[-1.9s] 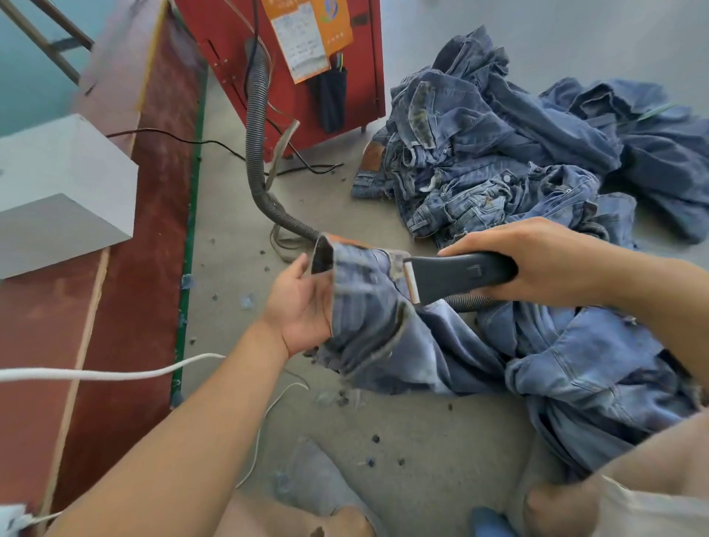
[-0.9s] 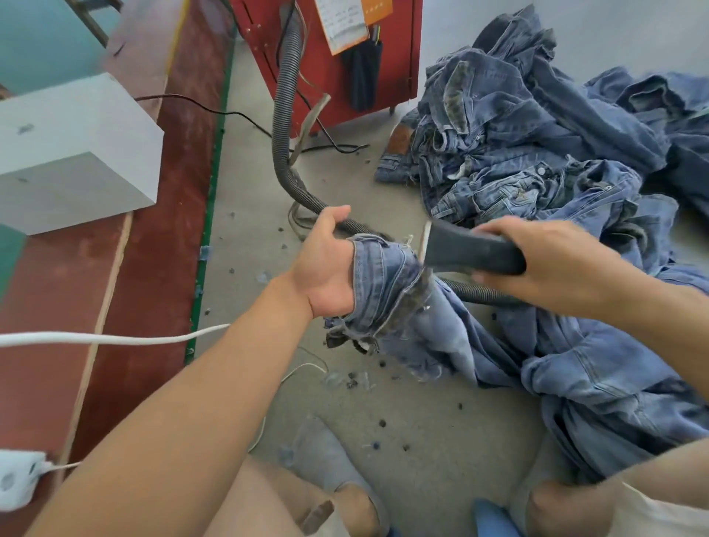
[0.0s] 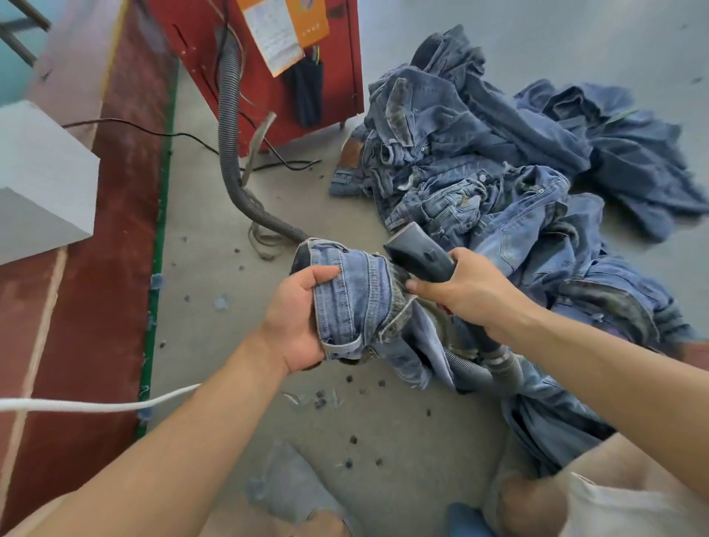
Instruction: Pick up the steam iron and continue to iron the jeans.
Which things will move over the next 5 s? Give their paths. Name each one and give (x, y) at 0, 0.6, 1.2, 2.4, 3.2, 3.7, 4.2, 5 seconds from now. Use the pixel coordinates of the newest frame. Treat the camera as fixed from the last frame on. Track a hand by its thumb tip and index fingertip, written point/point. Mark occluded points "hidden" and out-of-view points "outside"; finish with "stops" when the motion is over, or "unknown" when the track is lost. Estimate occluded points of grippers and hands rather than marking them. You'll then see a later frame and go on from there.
black handheld steam iron with hose: (432, 264) (446, 258) (437, 262) (456, 221) (384, 242) (419, 267) (399, 220) (511, 175)
blue jeans with leather patch: (371, 310) (369, 307) (359, 297) (365, 311) (389, 329) (370, 310) (379, 320) (417, 292)
left hand: (342, 273)/(378, 272) (329, 256)/(377, 262) (309, 244)/(355, 245) (329, 267)/(369, 265) (333, 223)/(389, 230) (293, 201)/(369, 224) (343, 203)/(413, 205) (464, 361)/(442, 357)
right hand: (403, 280)/(432, 274) (411, 281)/(446, 264) (417, 276)/(435, 280) (431, 230)/(442, 241) (367, 282)/(390, 241) (422, 293)/(428, 265) (360, 257)/(401, 221) (478, 205)/(474, 183)

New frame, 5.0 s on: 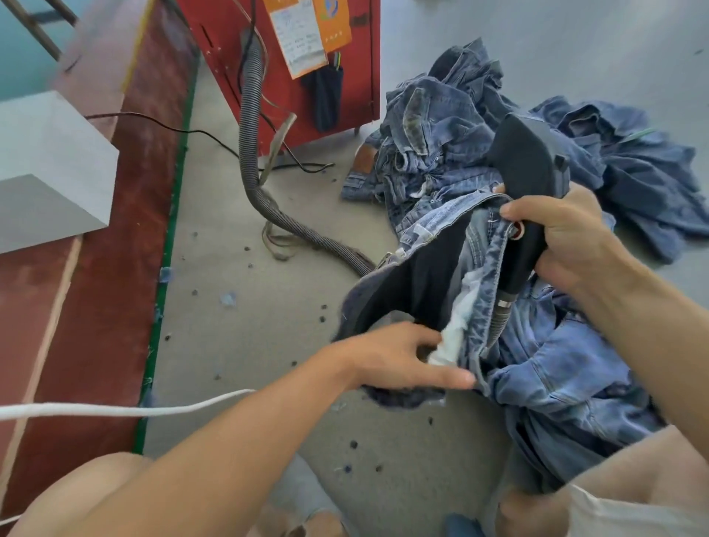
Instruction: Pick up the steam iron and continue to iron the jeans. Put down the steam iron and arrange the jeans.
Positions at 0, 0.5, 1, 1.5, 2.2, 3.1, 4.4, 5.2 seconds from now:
black handheld steam iron with hose: (532, 188) (523, 220) (469, 236) (484, 223) (473, 236) (491, 242) (433, 204) (445, 207)
blue jeans with leather patch: (432, 299) (424, 302) (381, 308) (422, 296) (404, 298) (398, 298) (399, 393) (399, 393)
left hand: (478, 370)/(454, 365) (428, 329)/(420, 294) (439, 298)/(414, 293) (423, 291)/(429, 286) (421, 284)/(431, 277) (369, 256)/(387, 260) (472, 328)/(453, 277) (457, 281)/(430, 232)
right hand: (497, 216)/(494, 194) (489, 236)/(501, 222) (427, 261)/(464, 241) (461, 257)/(472, 236) (460, 273)/(470, 246) (472, 272)/(476, 257) (403, 203)/(434, 194) (425, 232)/(457, 218)

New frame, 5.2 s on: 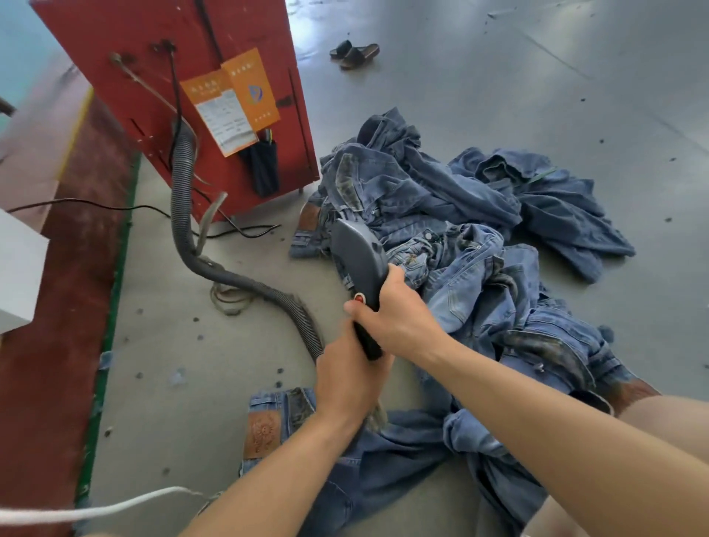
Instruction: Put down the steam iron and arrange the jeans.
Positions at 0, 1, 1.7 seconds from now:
black handheld steam iron with hose: (363, 271) (287, 280) (305, 284)
bundle of blue jeans: (521, 338) (521, 338) (503, 456)
left hand: (386, 339)/(356, 294) (296, 326)/(269, 326) (363, 323)/(362, 312)
right hand: (346, 298)/(378, 278) (369, 348)/(384, 336) (483, 460)/(482, 432)

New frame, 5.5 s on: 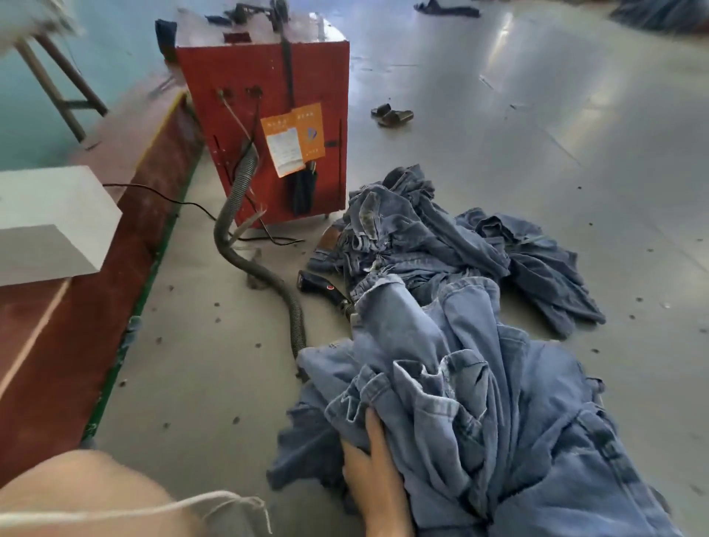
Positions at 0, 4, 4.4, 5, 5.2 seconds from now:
bundle of blue jeans: hidden hidden (395, 423) (397, 437) (390, 442)

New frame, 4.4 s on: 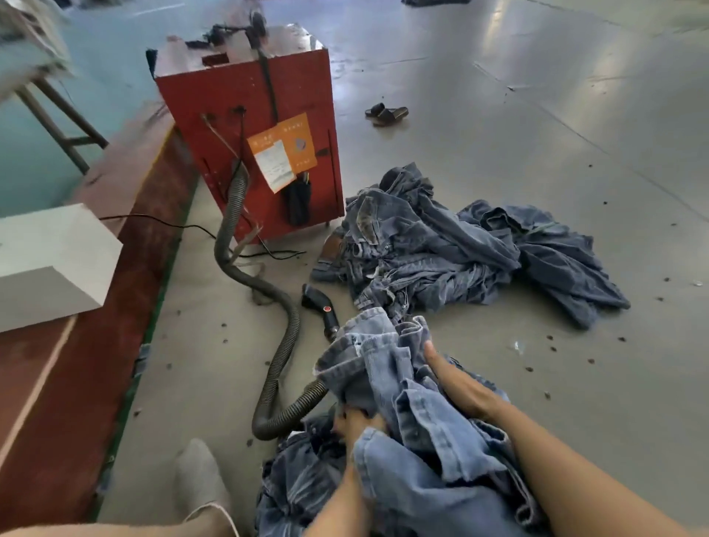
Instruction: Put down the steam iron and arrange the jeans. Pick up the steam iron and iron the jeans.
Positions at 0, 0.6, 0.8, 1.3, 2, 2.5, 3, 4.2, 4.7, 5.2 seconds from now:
bundle of blue jeans: (404, 443) (411, 454) (400, 464) (428, 486) (431, 497) (417, 491) (428, 481) (383, 435) hidden hidden
right hand: (425, 343)/(416, 349) (374, 473)/(403, 435) (379, 407)/(397, 412) (450, 387)/(449, 393) (424, 381)/(450, 352) (416, 370)/(439, 343) (528, 353)/(514, 359) (396, 368)/(404, 389) unknown

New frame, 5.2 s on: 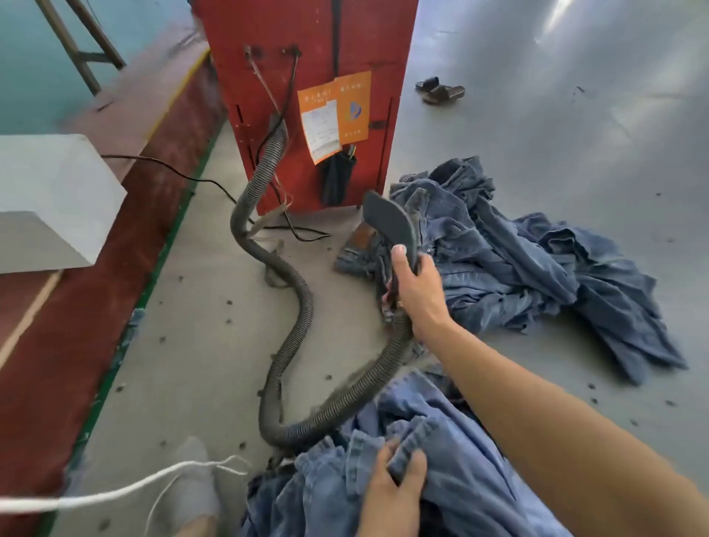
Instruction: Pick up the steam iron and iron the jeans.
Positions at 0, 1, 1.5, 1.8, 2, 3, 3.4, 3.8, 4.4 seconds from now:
black handheld steam iron with hose: hidden (543, 373) (520, 360) (544, 356) (540, 364) (525, 380) (544, 365) (545, 424) (533, 397)

